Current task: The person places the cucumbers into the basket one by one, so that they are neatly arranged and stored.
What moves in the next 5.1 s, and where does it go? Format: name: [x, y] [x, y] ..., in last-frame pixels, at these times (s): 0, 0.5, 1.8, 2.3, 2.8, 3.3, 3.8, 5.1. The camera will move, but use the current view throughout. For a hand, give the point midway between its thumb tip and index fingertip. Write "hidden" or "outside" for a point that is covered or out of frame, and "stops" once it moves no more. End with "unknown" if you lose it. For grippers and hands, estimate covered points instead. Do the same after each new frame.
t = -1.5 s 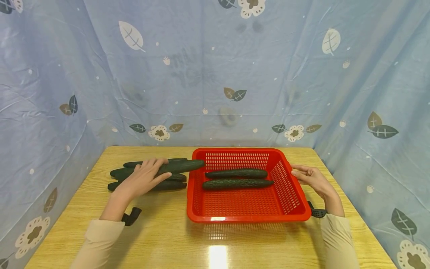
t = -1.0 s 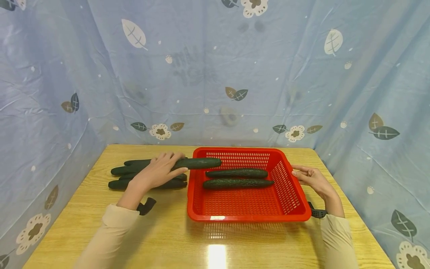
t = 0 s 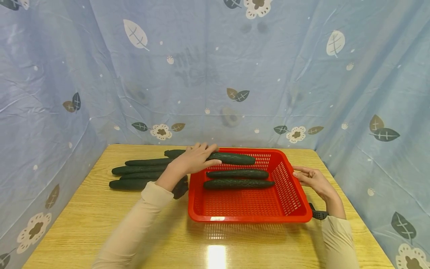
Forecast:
dark green cucumber: [210, 157] [228, 159] [242, 178] [239, 183] [239, 184] [239, 189] stops
left hand: [221, 158] [241, 160] [257, 179] [254, 185] [252, 186] [250, 188] [247, 190] [235, 174]

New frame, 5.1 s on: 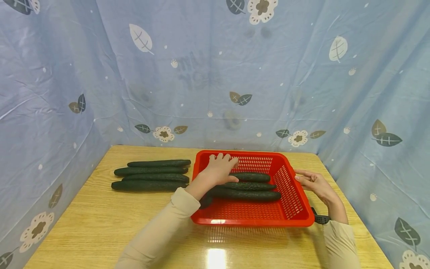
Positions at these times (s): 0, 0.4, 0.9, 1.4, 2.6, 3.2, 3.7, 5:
left hand: [238, 177] [226, 173] [204, 171] [185, 177] [158, 188] [158, 188] [161, 188] [158, 180]

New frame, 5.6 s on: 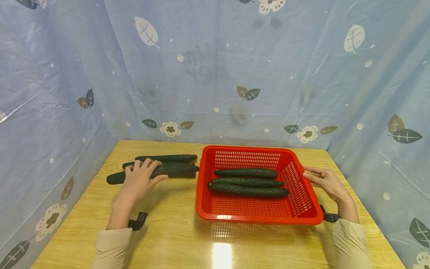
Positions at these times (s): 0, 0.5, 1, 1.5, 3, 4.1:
long dark green cucumber: [153, 173] [161, 168] [179, 171] [197, 170] [249, 178] [249, 189]
left hand: [164, 171] [170, 168] [190, 170] [207, 168] [261, 176] [263, 187]

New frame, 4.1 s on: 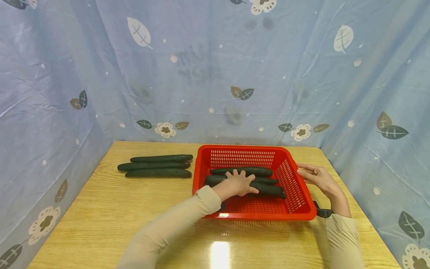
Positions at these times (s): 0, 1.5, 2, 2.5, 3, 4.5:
long dark green cucumber: [245, 187] [246, 200] [247, 206] stops
left hand: [259, 185] [251, 201] [243, 203] [235, 191] [232, 176] [183, 165]

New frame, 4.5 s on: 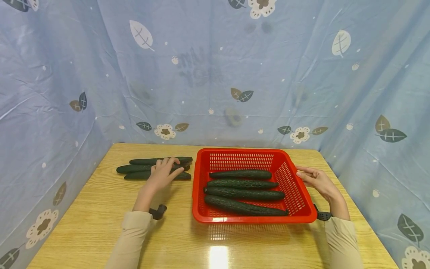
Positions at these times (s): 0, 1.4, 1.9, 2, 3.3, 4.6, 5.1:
tapered dark green cucumber: [158, 176] [157, 177] [157, 178] [158, 177] [170, 165] [213, 180] [235, 188]
left hand: [182, 167] [168, 176] [168, 174] [169, 174] [185, 163] [228, 178] [252, 188]

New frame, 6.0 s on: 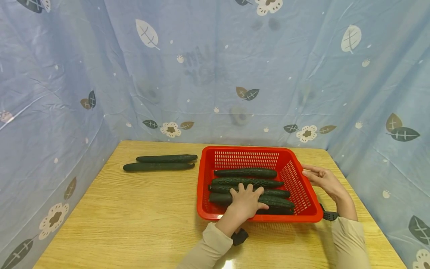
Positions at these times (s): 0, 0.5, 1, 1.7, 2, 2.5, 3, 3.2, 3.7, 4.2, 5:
tapered dark green cucumber: [252, 200] [251, 203] [251, 206] [251, 210] stops
left hand: [268, 202] [261, 205] [263, 208] [258, 209] [252, 207] [241, 203] [230, 196] [225, 191] [211, 178] [193, 171] [170, 165]

